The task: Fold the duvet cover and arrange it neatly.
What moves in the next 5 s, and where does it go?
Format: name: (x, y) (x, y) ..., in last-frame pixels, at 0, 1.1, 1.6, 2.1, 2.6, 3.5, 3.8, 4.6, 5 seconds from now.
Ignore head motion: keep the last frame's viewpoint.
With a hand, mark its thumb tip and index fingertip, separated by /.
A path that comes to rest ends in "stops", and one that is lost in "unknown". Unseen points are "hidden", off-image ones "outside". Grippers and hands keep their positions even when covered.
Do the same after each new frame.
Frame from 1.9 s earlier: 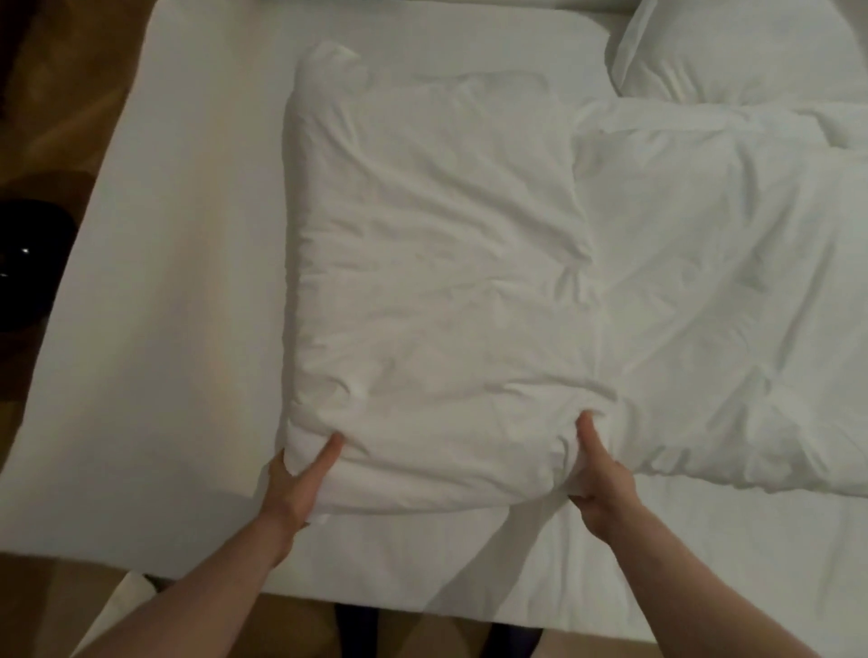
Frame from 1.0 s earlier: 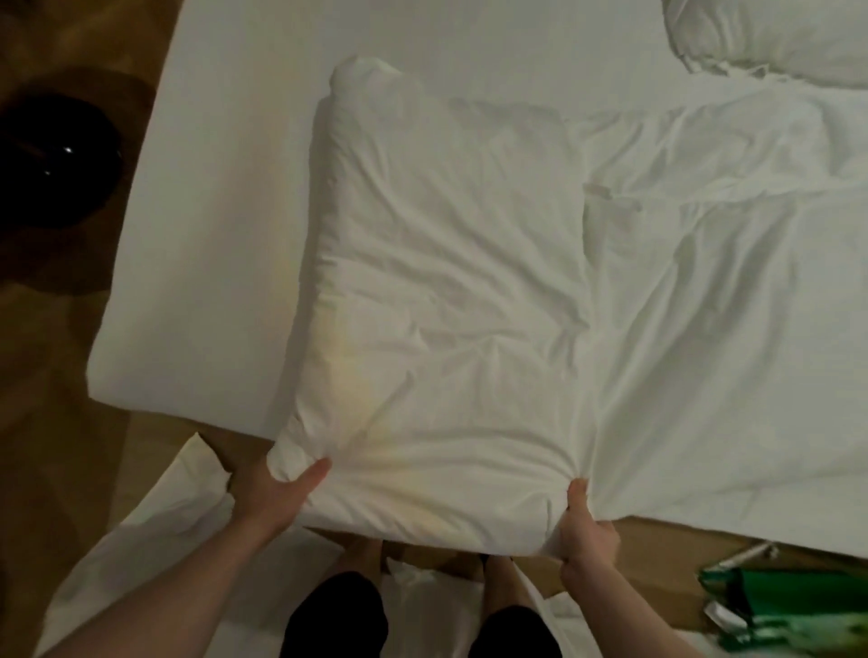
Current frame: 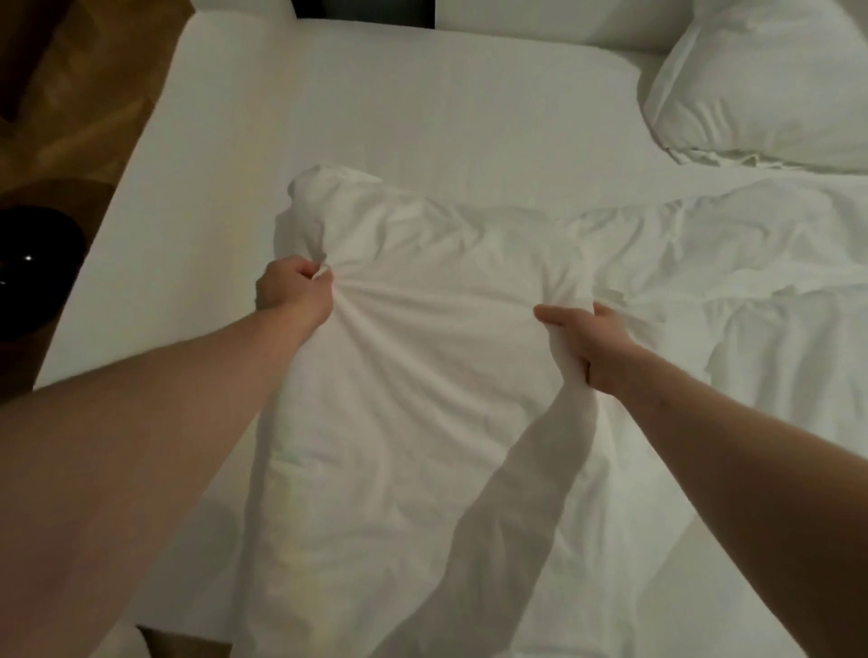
white duvet: (542, 421) (599, 423) (599, 423) (599, 423) (599, 423) (599, 423) (599, 423) (809, 472) outside
left hand: (329, 269)/(322, 274) (490, 440)/(480, 385) (673, 511)/(640, 418) outside/(834, 406) outside outside outside outside outside
right hand: (533, 315)/(547, 310) (588, 425)/(619, 384) outside outside outside outside outside outside outside

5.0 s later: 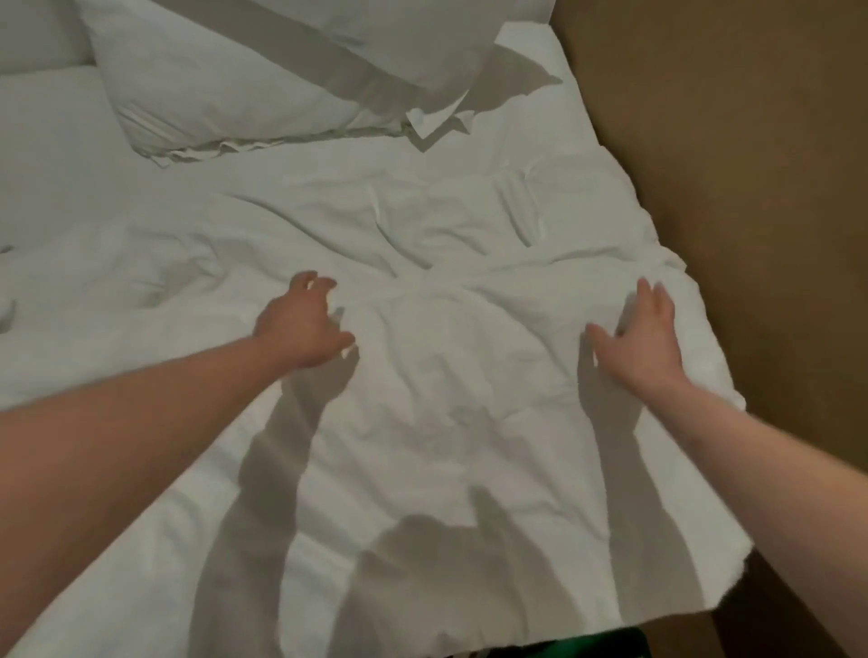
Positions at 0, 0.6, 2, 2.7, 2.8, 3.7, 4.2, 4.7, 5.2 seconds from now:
white duvet: (285, 421) (329, 369) (353, 379) (378, 370) (365, 367) (93, 453) (127, 452) (61, 459) (16, 444)
left hand: (353, 339)/(330, 283) (299, 223)/(296, 233) (530, 466)/(534, 386) (525, 484)/(539, 429) (523, 475)/(531, 425) (5, 411)/(42, 395) (138, 459)/(96, 424) (104, 437)/(83, 384) (23, 491)/(77, 497)
right hand: (589, 325)/(646, 282) (673, 188)/(677, 197) (714, 406)/(702, 416) (699, 405)/(663, 403) (699, 412)/(669, 404) (233, 587)/(182, 536) (307, 335)/(426, 307) (343, 283)/(316, 228) (112, 472)/(83, 437)

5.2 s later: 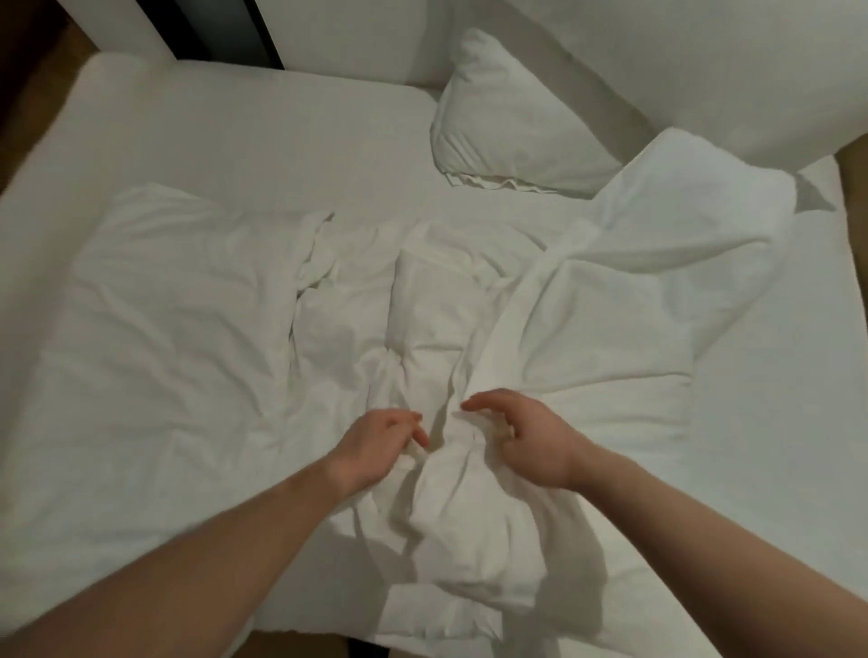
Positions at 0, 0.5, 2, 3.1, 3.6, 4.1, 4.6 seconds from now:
white duvet: (407, 393) (371, 415) (360, 412) (385, 411) (362, 413) (350, 428) (342, 421)
left hand: (413, 432)/(431, 447) (445, 533)/(446, 531) (409, 270)/(398, 279) (510, 309)/(466, 293) (438, 542)/(376, 497) (438, 628)/(402, 564) (324, 325)/(316, 297)
right hand: (504, 450)/(464, 410) (558, 391)/(600, 382) (551, 442)/(577, 389) (650, 444)/(666, 450) (570, 601)/(670, 582) (677, 648)/(708, 624) (435, 361)/(479, 304)

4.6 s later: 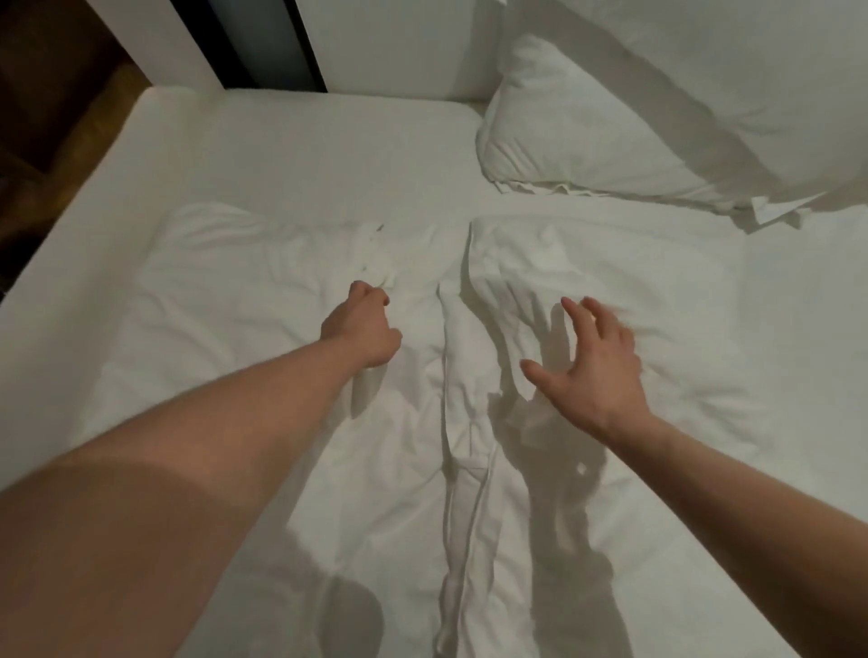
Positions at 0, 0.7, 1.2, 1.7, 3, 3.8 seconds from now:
white duvet: (414, 434) (421, 383) (434, 377) (416, 396) (396, 431) (409, 436)
left hand: (394, 330)/(383, 303) (398, 253)/(391, 253) (454, 338)/(454, 293) (438, 392)/(434, 344) (187, 506)/(209, 451) outside/(549, 621)
right hand: (526, 363)/(569, 299) (553, 323)/(561, 313) (489, 360)/(513, 307) (483, 390)/(501, 350) (297, 532)/(320, 475) (610, 626)/(616, 563)

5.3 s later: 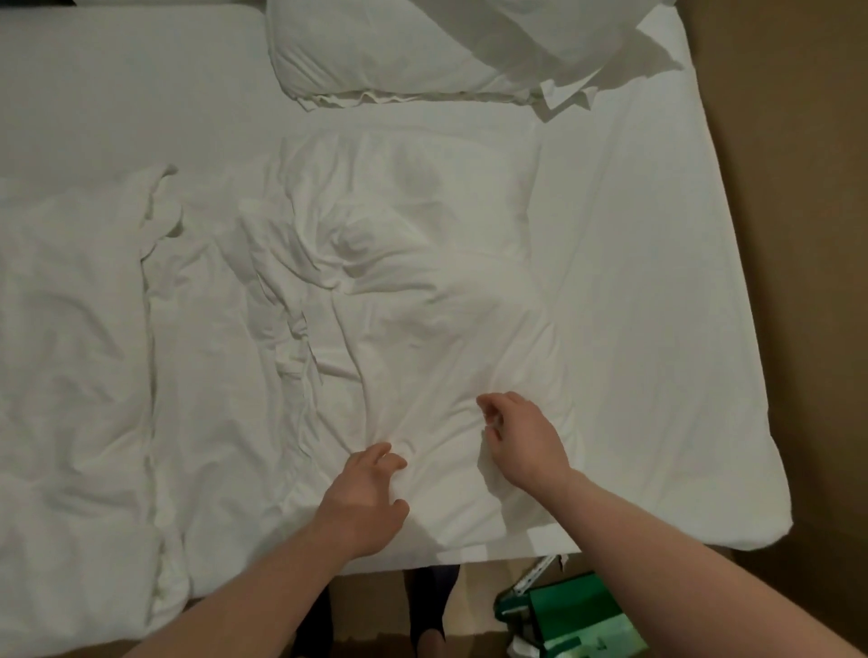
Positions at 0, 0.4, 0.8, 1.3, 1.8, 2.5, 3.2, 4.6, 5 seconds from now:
white duvet: (271, 373) (271, 373) (271, 373) (271, 373) (316, 350) (267, 352) (193, 379) outside (38, 387)
small orange tag: hidden (560, 415) (599, 473) hidden hidden hidden hidden (255, 621) hidden
left hand: (403, 493)/(403, 452) (409, 478)/(417, 440) (469, 434)/(481, 396) (455, 315)/(445, 272) (431, 242)/(402, 189) (400, 416)/(400, 370) (522, 597)/(423, 431) outside outside
right hand: (494, 427)/(480, 404) (572, 415)/(570, 407) (604, 470)/(605, 466) (601, 462)/(622, 459) (460, 346)/(511, 302) (532, 352)/(572, 364) (451, 373)/(472, 329) outside outside

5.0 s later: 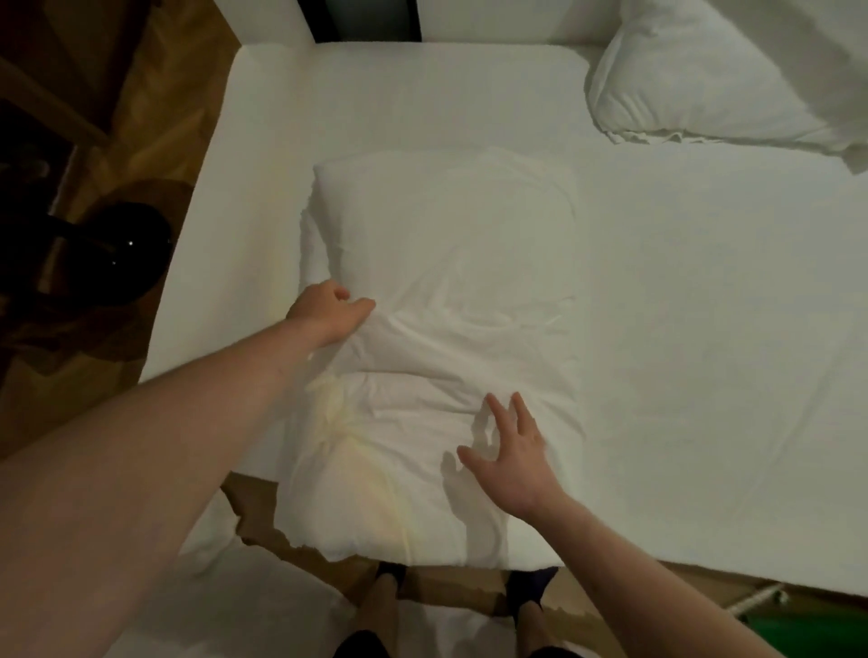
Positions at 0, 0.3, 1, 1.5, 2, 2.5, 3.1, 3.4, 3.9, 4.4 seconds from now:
white duvet: (441, 346) (437, 349) (407, 324) (412, 337) (411, 334) (404, 338) (414, 344) (422, 340) (425, 343) (410, 347)
left hand: (374, 302)/(349, 302) (381, 257)/(331, 266) (308, 253)/(294, 256) (310, 379)/(287, 363) (275, 446)/(263, 458) (254, 460)/(254, 446) (320, 264)/(309, 268) (306, 258)/(304, 274) (314, 356)/(303, 337) (302, 350)/(284, 329)
right hand: (461, 447)/(492, 394) (419, 427)/(474, 387) (345, 430)/(395, 377) (364, 454)/(409, 400) (416, 465)/(415, 463) (400, 476)/(407, 459) (392, 370)/(388, 364) (377, 393)/(390, 347) (396, 443)/(410, 395) (416, 441)/(413, 425)

